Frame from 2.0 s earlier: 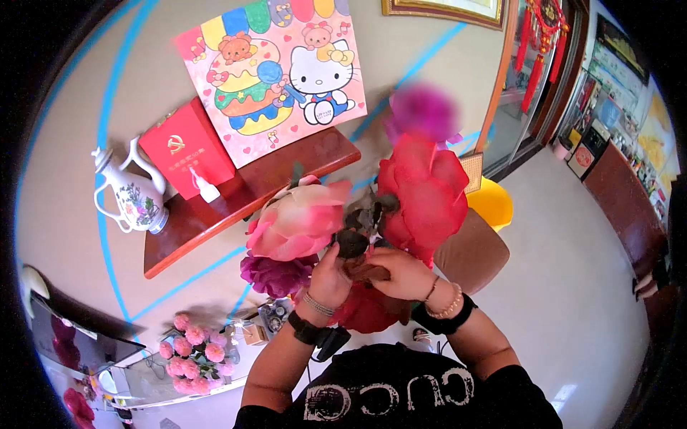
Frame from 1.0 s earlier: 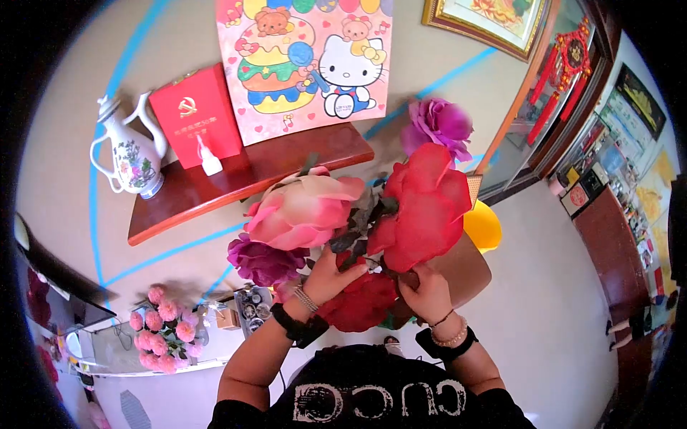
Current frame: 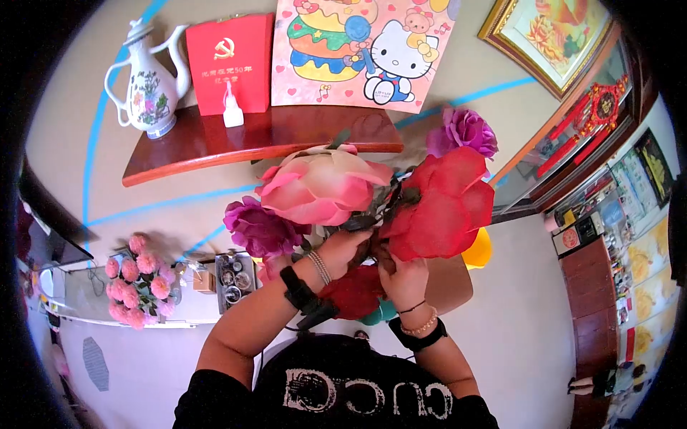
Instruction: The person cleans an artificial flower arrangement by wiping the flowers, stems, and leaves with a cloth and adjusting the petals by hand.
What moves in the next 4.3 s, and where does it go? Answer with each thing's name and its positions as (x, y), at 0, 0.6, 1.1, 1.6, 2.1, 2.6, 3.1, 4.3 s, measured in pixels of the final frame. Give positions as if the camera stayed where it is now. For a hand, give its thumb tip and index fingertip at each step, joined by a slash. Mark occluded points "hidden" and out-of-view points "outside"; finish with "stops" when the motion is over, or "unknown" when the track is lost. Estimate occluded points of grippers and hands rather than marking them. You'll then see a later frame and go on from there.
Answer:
brown cleaning cloth: (384, 258) (387, 260) (384, 257) (399, 273) (403, 279) (377, 281) (381, 278) (414, 317)
left hand: (370, 232)/(378, 223) (366, 230)/(373, 218) (361, 229)/(369, 218) (361, 231)/(370, 223) (358, 225)/(363, 216) (360, 237)/(367, 220) (362, 228)/(371, 221) (291, 328)/(298, 308)
right hand: (385, 259)/(386, 247) (382, 250)/(386, 237) (376, 256)/(383, 248) (388, 268)/(395, 253) (392, 276)/(399, 266) (375, 285)/(375, 266) (379, 284)/(377, 264) (412, 315)/(399, 305)

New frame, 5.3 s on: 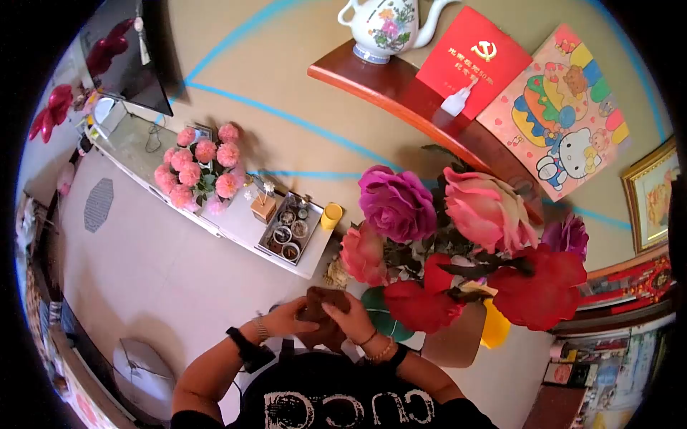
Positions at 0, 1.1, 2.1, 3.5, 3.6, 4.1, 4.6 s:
brown cleaning cloth: (324, 316) (345, 255) (341, 269) (326, 272) (320, 279) (330, 264) (321, 294)
left hand: (314, 325)/(318, 300) (337, 267)/(339, 242) (334, 292)/(348, 275) (335, 288)/(343, 276) (332, 295)/(341, 283) (321, 284)/(329, 268) (332, 267)/(334, 256)
right hand: (325, 305)/(324, 296) (380, 232)/(385, 235) (380, 236)/(372, 236) (374, 232)/(364, 231) (371, 227)/(361, 225) (368, 223)/(356, 223) (363, 232)/(357, 227)

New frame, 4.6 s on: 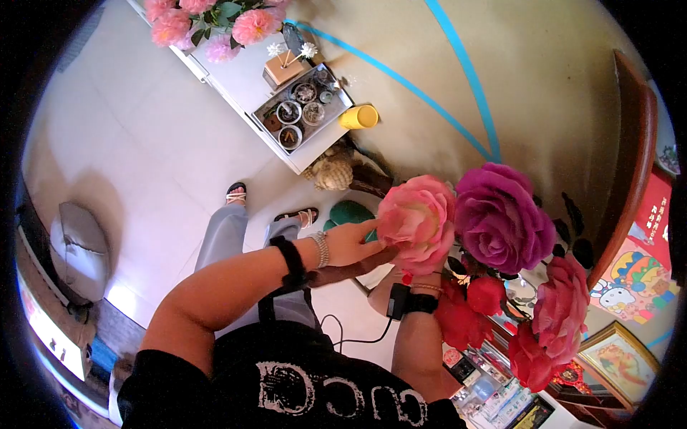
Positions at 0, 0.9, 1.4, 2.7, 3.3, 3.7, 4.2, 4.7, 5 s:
brown cleaning cloth: (349, 270) (347, 284) (308, 259) (313, 263) (353, 265) (381, 267) (397, 272) (368, 275) (354, 254)
left hand: (383, 245)/(384, 221) (415, 272)/(423, 255) (407, 278)/(413, 256) (337, 248)/(345, 219) (374, 245)/(382, 230) (390, 256)/(410, 234) (401, 265)/(418, 250) (371, 267)/(386, 255) (372, 237)/(377, 218)
right hand: (444, 222)/(434, 203) (447, 223)/(439, 206) (449, 225)/(439, 209) (409, 248)/(436, 244) (425, 242)/(437, 234) (434, 239)/(424, 228) (444, 236)/(432, 227) stops

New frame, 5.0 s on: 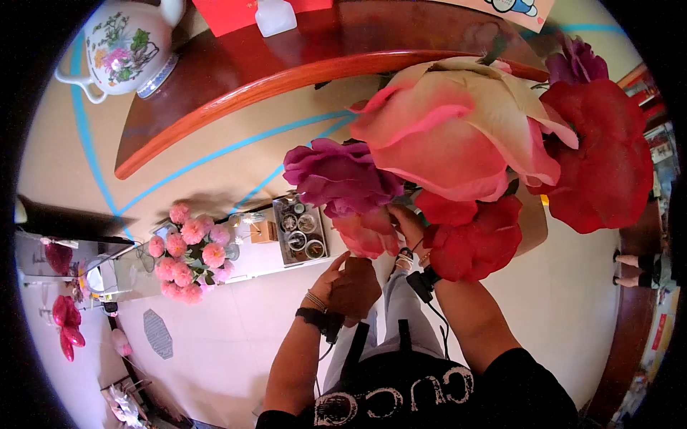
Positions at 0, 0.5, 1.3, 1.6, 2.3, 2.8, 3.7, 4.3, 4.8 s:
brown cleaning cloth: (355, 290) (372, 281) (379, 271) (379, 271) (346, 329) (400, 338) (502, 342) (521, 332) (555, 213)
left hand: (345, 273)/(349, 252) (364, 268)/(368, 241) (383, 251)/(385, 241) (378, 253)/(385, 236) (339, 316)/(345, 293) (409, 344)/(405, 310) (487, 353)/(483, 343) (520, 341)/(511, 319) (522, 273)/(517, 263)
right hand: (391, 204)/(380, 208) (385, 207)/(376, 209) (388, 210)/(392, 202) (389, 211)/(388, 203) (404, 246)/(411, 233) (418, 333)/(407, 303) (516, 336)/(500, 327) (526, 344)/(508, 314) (559, 218)/(556, 196)

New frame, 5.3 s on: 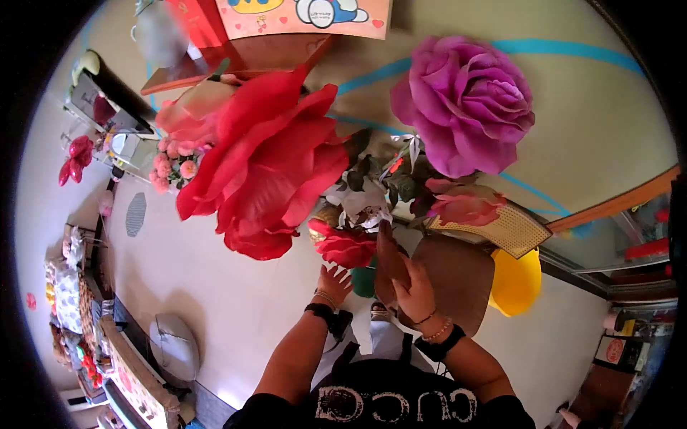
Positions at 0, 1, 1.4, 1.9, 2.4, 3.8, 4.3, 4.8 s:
brown cleaning cloth: (391, 264) (367, 274) (377, 289) (409, 300) (423, 237) (423, 238) (416, 231) (399, 256)
left hand: (323, 265)/(339, 265) (330, 257)/(342, 252) (327, 262)/(339, 258) (330, 265)/(342, 261) (308, 287)/(322, 278) (397, 173)/(397, 187) (379, 179)/(389, 189) (373, 181)/(386, 184)
right hand: (393, 281)/(398, 257) (376, 283)/(374, 262) (384, 297)/(379, 276) (413, 308)/(415, 290) (429, 244)/(436, 223) (428, 242)/(436, 230) (421, 220)/(429, 204) (393, 245)/(387, 232)

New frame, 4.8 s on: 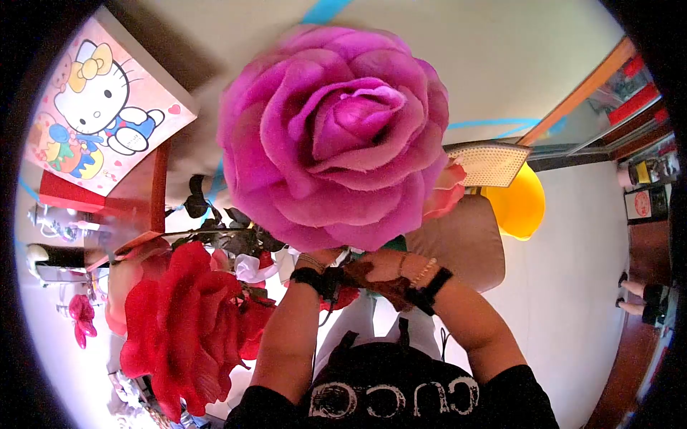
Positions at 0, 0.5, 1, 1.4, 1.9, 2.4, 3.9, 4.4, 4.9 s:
brown cleaning cloth: (378, 283) (378, 265) (387, 259) (358, 251) (350, 268) (375, 264) (380, 276) (380, 242) (400, 264)
left hand: (316, 217)/(331, 210) (324, 204)/(331, 205) (331, 208)/(326, 204) (321, 232)/(321, 223) (322, 220)/(323, 209) (311, 209)/(324, 206) (304, 209)/(316, 214) stops
right hand: (365, 278)/(355, 264) (376, 233)/(375, 211) (386, 241)/(387, 220) (338, 215)/(338, 197) (333, 240)/(330, 223) (367, 228)/(363, 212) (355, 242)/(352, 228) (384, 248)/(383, 241) (401, 260)/(400, 248)

